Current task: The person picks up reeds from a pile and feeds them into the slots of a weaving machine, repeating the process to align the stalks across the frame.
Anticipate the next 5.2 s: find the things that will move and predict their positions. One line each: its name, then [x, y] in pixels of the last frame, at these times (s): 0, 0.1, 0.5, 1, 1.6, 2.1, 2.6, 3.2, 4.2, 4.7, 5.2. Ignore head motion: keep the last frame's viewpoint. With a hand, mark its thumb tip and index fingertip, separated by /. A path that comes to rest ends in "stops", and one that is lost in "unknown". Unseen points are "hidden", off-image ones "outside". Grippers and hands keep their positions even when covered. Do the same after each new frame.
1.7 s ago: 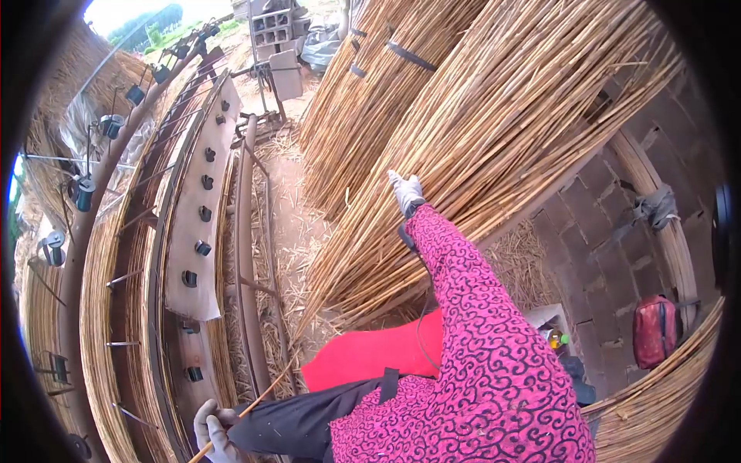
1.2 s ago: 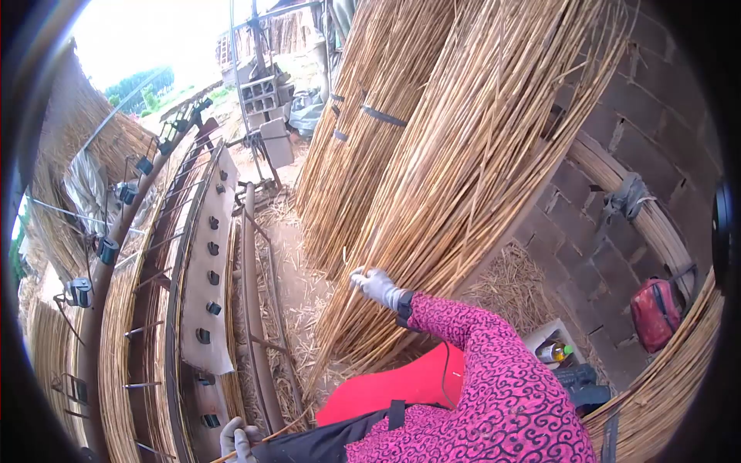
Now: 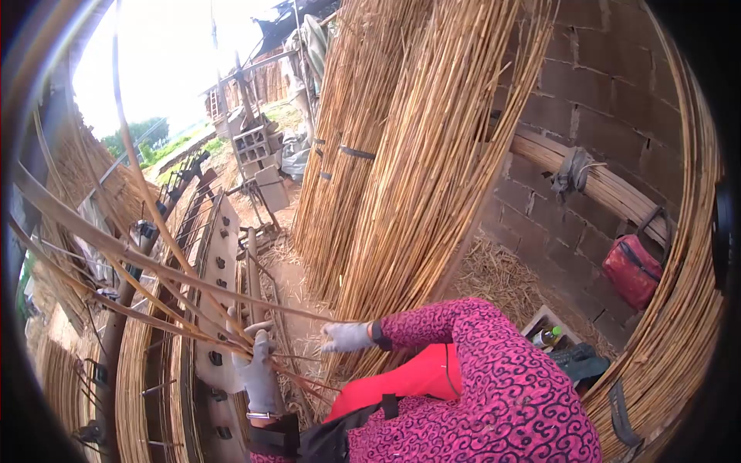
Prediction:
bunch of long reeds: [214, 330] [200, 337] [172, 367] [134, 294] [118, 282] [222, 375] [281, 422] outside hidden hidden hidden
left hand: [260, 335]/[230, 314] [254, 340]/[224, 320] [203, 346]/[203, 332] [227, 374]/[205, 360] [154, 343]/[144, 340] [250, 457]/[236, 452] outside outside unknown
right hand: [320, 349]/[324, 333] [316, 329]/[318, 300] [271, 388]/[248, 367] [114, 251]/[124, 282] [104, 259]/[108, 264] [201, 349]/[201, 360] [274, 419]/[257, 408] outside/[293, 460] outside outside outside

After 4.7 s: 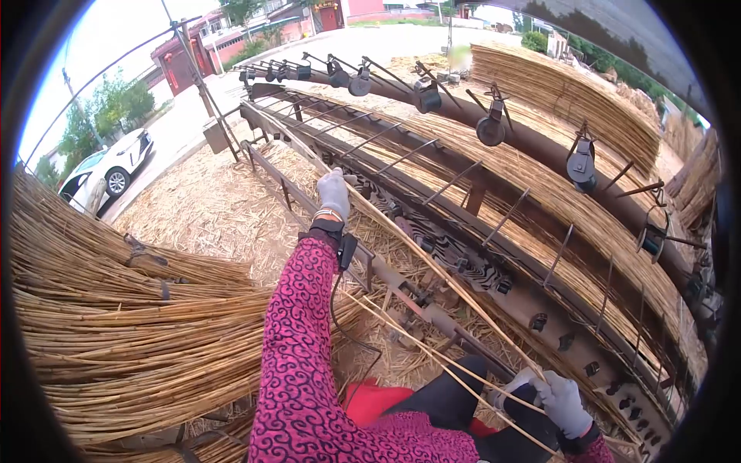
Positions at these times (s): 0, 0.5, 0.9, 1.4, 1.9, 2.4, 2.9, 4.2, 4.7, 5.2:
bunch of long reeds: [394, 229] [399, 216] [406, 214] [412, 226] [423, 219] [466, 195] stops
pair of long reeds: [457, 370] [457, 370] [457, 370] [457, 370] [457, 370] [457, 370] [457, 370] [534, 435] [647, 347] [693, 325]
left hand: [338, 167]/[350, 175] [353, 158]/[358, 163] [371, 170]/[376, 173] [385, 191]/[390, 190] [393, 171]/[398, 175] [487, 179]/[486, 179] [495, 368]/[497, 351] [483, 391]/[484, 386] [604, 402]/[598, 402] unknown
right hand: [540, 384]/[538, 386] [519, 366]/[516, 365] [518, 349]/[514, 346] [528, 348]/[524, 336] [538, 335]/[530, 336] [604, 335]/[609, 324] [552, 395]/[558, 385] outside/[588, 455] [550, 454]/[566, 434] [634, 354]/[631, 341]

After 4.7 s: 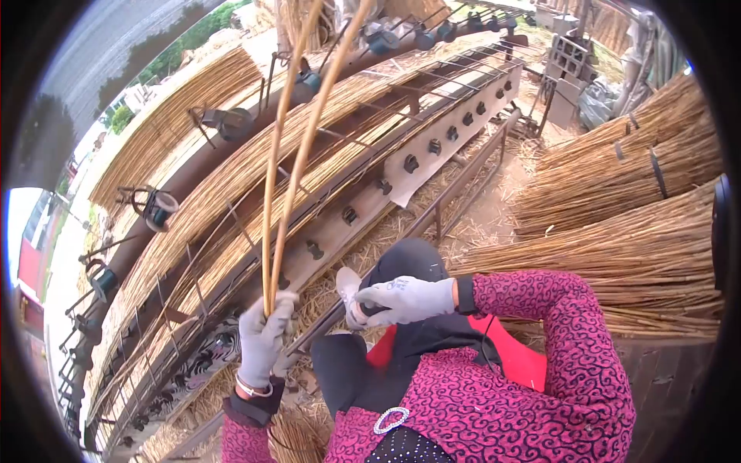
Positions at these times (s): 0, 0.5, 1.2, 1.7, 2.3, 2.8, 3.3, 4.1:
pair of long reeds: [284, 197] [155, 233] [243, 328] [408, 211] [448, 140] [454, 139] [453, 115] [277, 152]
right hand: [382, 324]/[363, 303] [217, 286]/[207, 286] [360, 280]/[337, 256] [430, 168]/[421, 179] [435, 136]/[426, 146] [453, 123]/[444, 136] [459, 98]/[453, 110] [394, 265]/[385, 251]

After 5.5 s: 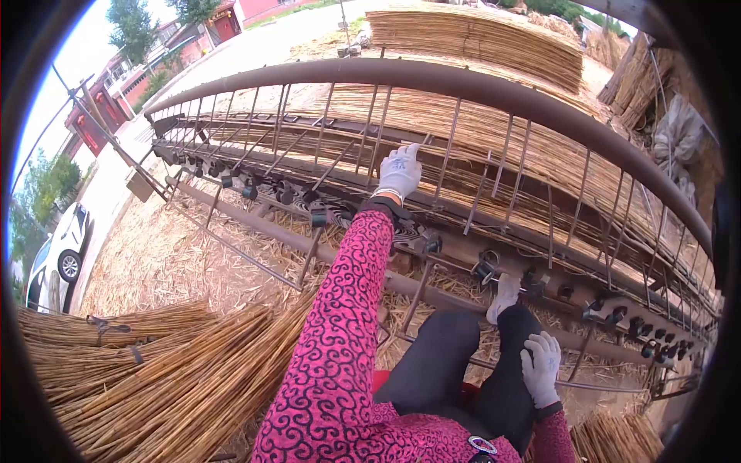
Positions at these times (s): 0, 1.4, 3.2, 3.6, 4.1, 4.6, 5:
bunch of thick reeds: hidden hidden hidden hidden [675, 337] [645, 307] [669, 303]
left hand: [419, 165]/[414, 147] [542, 305]/[546, 301] [576, 325]/[581, 315] [603, 440]/[611, 434] [624, 412]/[633, 399] [624, 367]/[632, 357] [657, 345]/[662, 328]
right hand: [526, 355]/[530, 346] [560, 461]/outside outside [587, 444]/[594, 441] unknown

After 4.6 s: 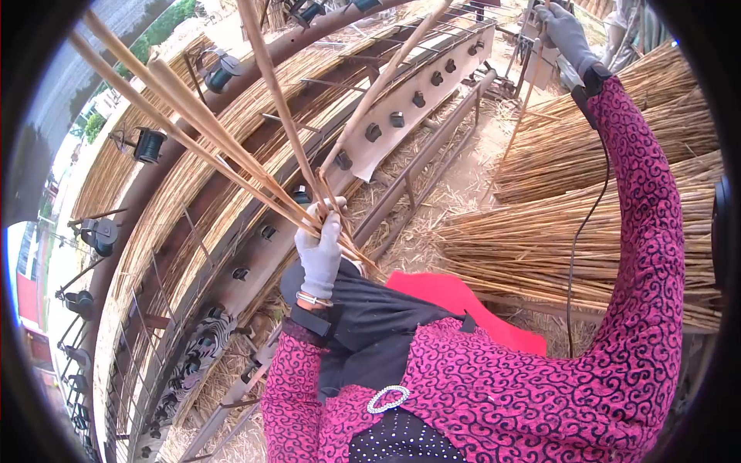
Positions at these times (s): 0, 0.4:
bunch of thick reeds: [266, 179] [222, 184]
left hand: [333, 216]/[331, 198] [275, 199]/[272, 177]
right hand: [540, 8]/[540, 15] [506, 0]/[503, 7]

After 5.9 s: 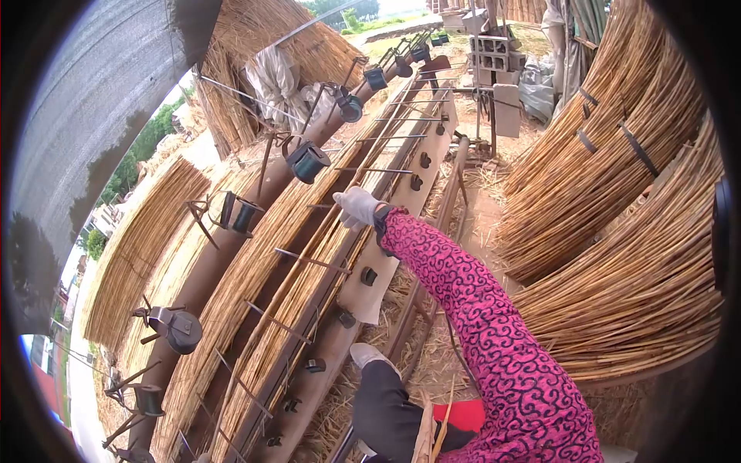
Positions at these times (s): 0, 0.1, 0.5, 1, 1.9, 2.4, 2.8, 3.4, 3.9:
bunch of thick reeds: [324, 231] [313, 246] [275, 311] [222, 384] outside stops
small bunch of reeds: [431, 434] [431, 434] [431, 434] [407, 415] [434, 253] [273, 369] [321, 440] outside outside
left hand: outside/[206, 462] [202, 456]/[196, 450] [216, 420]/[214, 412] [235, 438]/[214, 421] outside outside/[367, 457] outside outside unknown
right hand: [335, 195]/[341, 209] [336, 209]/[340, 219] [442, 414]/[397, 402] [382, 412]/[376, 407] [399, 399]/[374, 391] unknown

